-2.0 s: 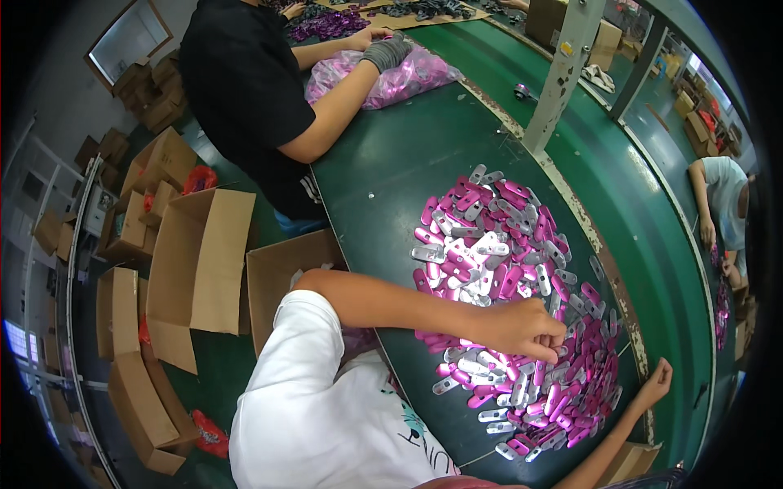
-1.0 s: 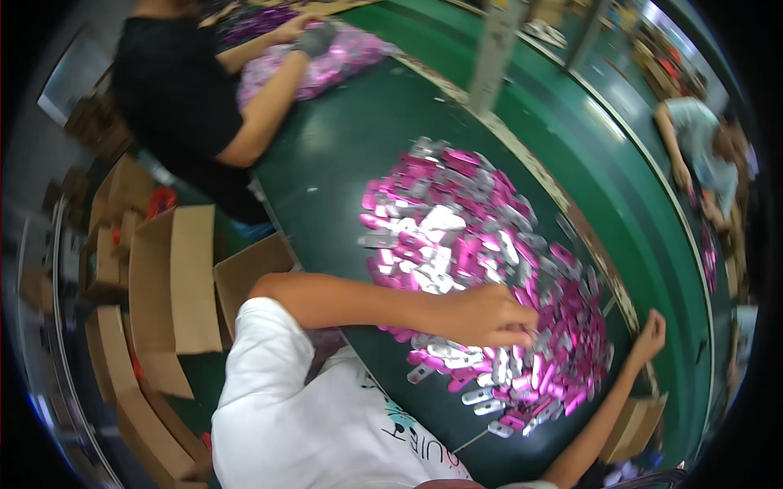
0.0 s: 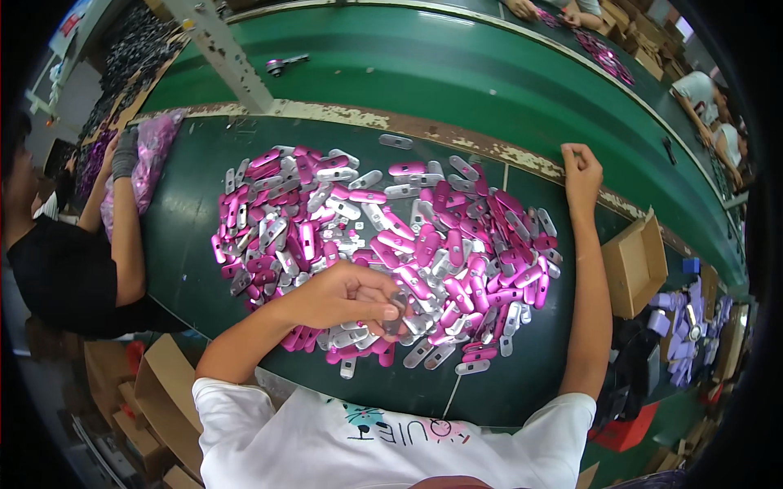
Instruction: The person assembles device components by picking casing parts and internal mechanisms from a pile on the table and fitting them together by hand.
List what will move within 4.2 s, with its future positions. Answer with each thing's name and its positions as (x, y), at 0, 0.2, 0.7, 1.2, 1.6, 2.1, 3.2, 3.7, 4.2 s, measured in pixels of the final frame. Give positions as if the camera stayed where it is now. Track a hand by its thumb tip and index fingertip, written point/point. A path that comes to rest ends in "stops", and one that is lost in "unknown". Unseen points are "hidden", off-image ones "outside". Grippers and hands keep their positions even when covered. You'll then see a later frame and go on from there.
gray and magenta mini fan body: (283, 65) (283, 65) (283, 65) (334, 60) (398, 57) (429, 217) (413, 225) (416, 220) (390, 291)
magenta and silver oval cover plate: (394, 315) (396, 310) (415, 311) (407, 276) (400, 247) (390, 254) (388, 266) (388, 256) (387, 243)
left hand: (393, 314)/(405, 310) (395, 304)/(398, 313) (414, 319)/(418, 317) (404, 253)/(407, 244) (397, 243)/(406, 251) (378, 239)/(383, 261) (387, 257)/(380, 260) (382, 254)/(373, 215) (378, 260)/(405, 261)
right hand: (567, 146)/(566, 151) (568, 144)/(566, 149) (539, 97)/(536, 101) (332, 73)/(299, 70) (367, 64)/(368, 42) (395, 222)/(395, 171) (387, 229)/(387, 190) (393, 228)/(393, 189) (388, 297)/(377, 300)

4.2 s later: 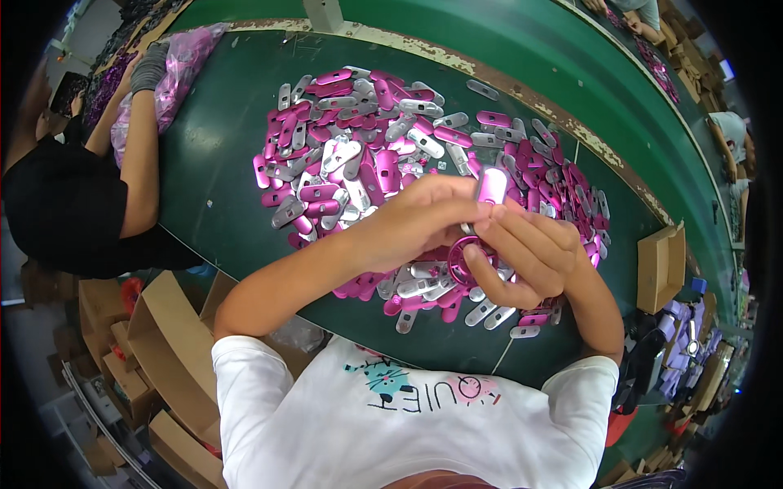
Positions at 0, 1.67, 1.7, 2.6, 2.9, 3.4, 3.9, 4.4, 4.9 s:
gray and magenta mini fan body: (475, 242) (472, 222) (472, 221) (450, 212) (572, 38) (606, 50) (677, 128) stops
magenta and silver oval cover plate: (491, 191) (477, 183) (477, 182) (476, 192) hidden hidden hidden hidden hidden
left hand: (477, 207)/(497, 213) (479, 196)/(486, 188) (477, 195)/(482, 186) (442, 135)/(476, 171) (440, 233)/(463, 240) outside outside unknown
right hand: (484, 248)/(478, 250) (486, 187)/(480, 160) (485, 185)/(481, 163) (504, 192)/(499, 172) (572, 50)/(571, 51) (591, 67)/(601, 59) (599, 106)/(598, 101) (579, 122)/(576, 120) (580, 121)/(578, 119)

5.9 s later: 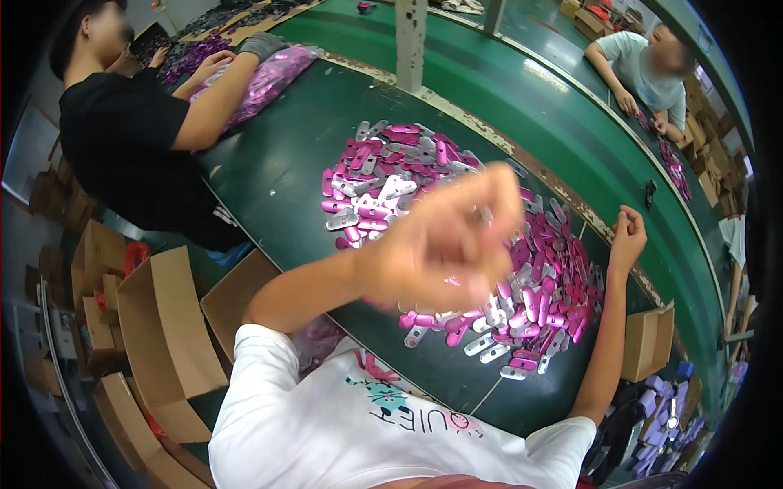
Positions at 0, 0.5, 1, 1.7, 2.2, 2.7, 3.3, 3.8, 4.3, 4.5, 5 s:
magenta and silver oval cover plate: hidden hidden hidden hidden hidden (466, 211) (469, 213) (484, 209) (484, 212) (485, 215) (470, 228)
left hand: (482, 297)/(481, 247) (426, 151)/(441, 168) (405, 151)/(410, 168) (459, 191)/(441, 181) (439, 241)/(455, 233) (458, 215)/(453, 212) (468, 224)/(460, 217) (478, 221)/(482, 218) (481, 215)/(483, 219) (480, 218)/(483, 219) (470, 222)/(466, 225)
right hand: (623, 213)/(621, 209) (623, 222)/(621, 219) (619, 221)/(617, 217) (465, 214)/(465, 207) (474, 223)/(474, 216) (487, 226)/(487, 216) (494, 216)/(496, 206) (490, 225)/(493, 214) (489, 224)/(494, 212) (487, 226)/(495, 217) (475, 230)/(483, 224)

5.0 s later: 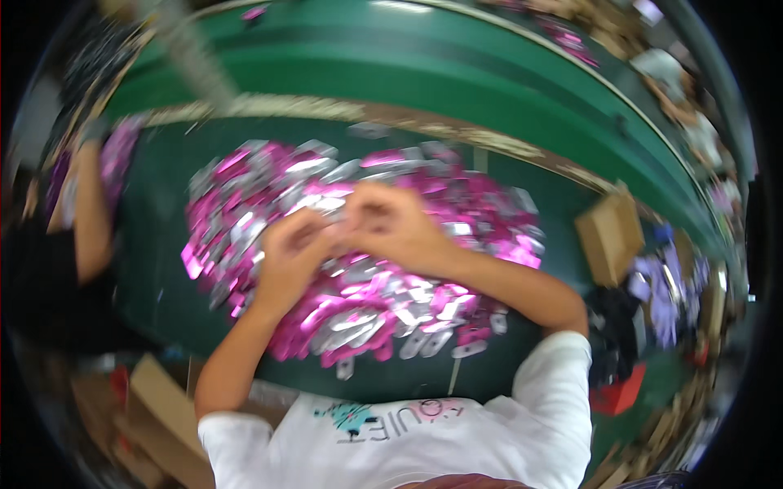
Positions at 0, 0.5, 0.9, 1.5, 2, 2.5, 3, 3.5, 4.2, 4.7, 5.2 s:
gray and magenta mini fan body: (253, 15) (253, 15) (253, 15) (253, 15) (253, 15) (253, 15) (253, 15) (253, 15) (351, 14) (342, 31) (380, 49)
magenta and silver oval cover plate: (339, 238) (332, 256) (338, 254) (352, 249) hidden hidden hidden hidden hidden hidden (341, 220)
left hand: (335, 232)/(335, 235) (330, 246)/(330, 246) (335, 243)/(336, 244) (351, 243)/(350, 243) (358, 254)/(354, 254) (357, 242)/(351, 240) (340, 232)/(333, 225) (353, 238)/(348, 234) (353, 255)/(346, 243) (350, 252)/(349, 242) (337, 221)/(344, 216)
right hand: (343, 240)/(350, 227) (475, 96)/(474, 92) (494, 93)/(494, 93) (506, 87)/(507, 88) (540, 94)/(542, 101) (537, 100)/(545, 106) (540, 107)/(546, 109) (438, 50)/(443, 33) (357, 24)/(365, 16) (330, 33)/(343, 16) (403, 39)/(396, 34)

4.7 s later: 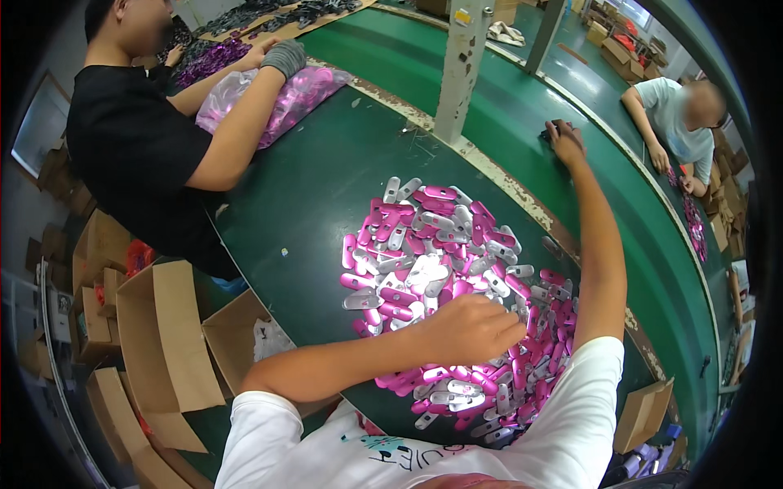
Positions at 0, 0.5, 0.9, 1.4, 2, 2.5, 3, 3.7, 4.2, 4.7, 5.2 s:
gray and magenta mini fan body: (554, 132) (621, 221) (663, 353) (617, 371) (576, 366) (578, 370) (577, 368) (554, 374) (556, 363) (524, 360) (667, 253)
magenta and silver oval cover plate: hidden (515, 311) (512, 324) (514, 333) (513, 356) hidden hidden (531, 327) (531, 342) (526, 339) hidden
left hand: (500, 336)/(508, 330) (516, 312)/(517, 308) (518, 315)/(517, 318) (513, 321)/(509, 336) (511, 340)/(509, 354) (518, 347)/(517, 355) (513, 349)/(509, 346) (524, 332)/(538, 340) (521, 353)/(528, 351) (524, 298)/(525, 318) (493, 297)/(504, 279)
right hand: (543, 125)/(556, 115) (618, 195)/(612, 183) (671, 307)/(668, 278) (578, 305)/(569, 287) (531, 321)/(548, 309) (529, 323)/(549, 305) (535, 350)/(534, 326) (511, 371)/(508, 367) (538, 343)/(536, 322) (559, 322)/(566, 310) (665, 243)/(669, 245)

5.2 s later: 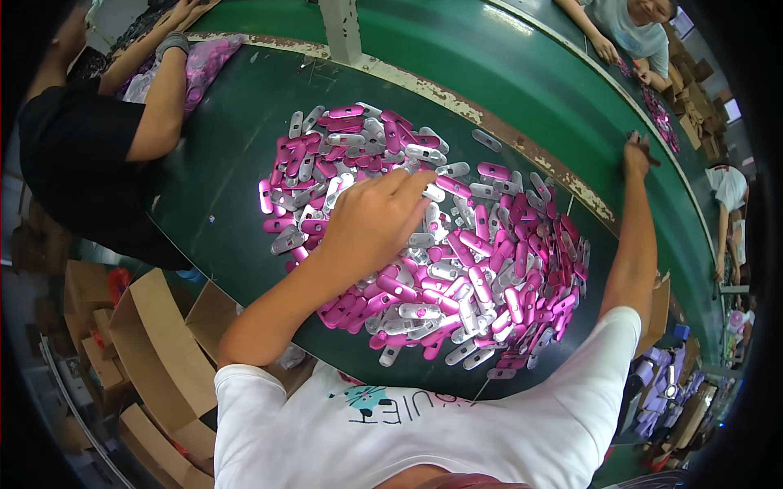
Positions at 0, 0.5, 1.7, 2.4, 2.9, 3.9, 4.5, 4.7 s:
gray and magenta mini fan body: (641, 147) (668, 214) stops
magenta and silver oval cover plate: hidden hidden (435, 204) (446, 204) (462, 206) (467, 238) (458, 228) (464, 249)
left hand: (429, 203)/(436, 181) (430, 216)/(449, 192) (433, 208)/(428, 193) (449, 203)/(446, 190) (456, 217)/(458, 196) (463, 235)/(464, 230) (457, 237)/(450, 228) (461, 257)/(458, 252)
right hand: (637, 137)/(641, 140) (483, 211)/(480, 201) (495, 202)/(498, 197) (494, 213)/(502, 209) (478, 240)/(488, 231) (476, 248)/(485, 235) (485, 198)/(488, 178) (465, 67)/(484, 48)

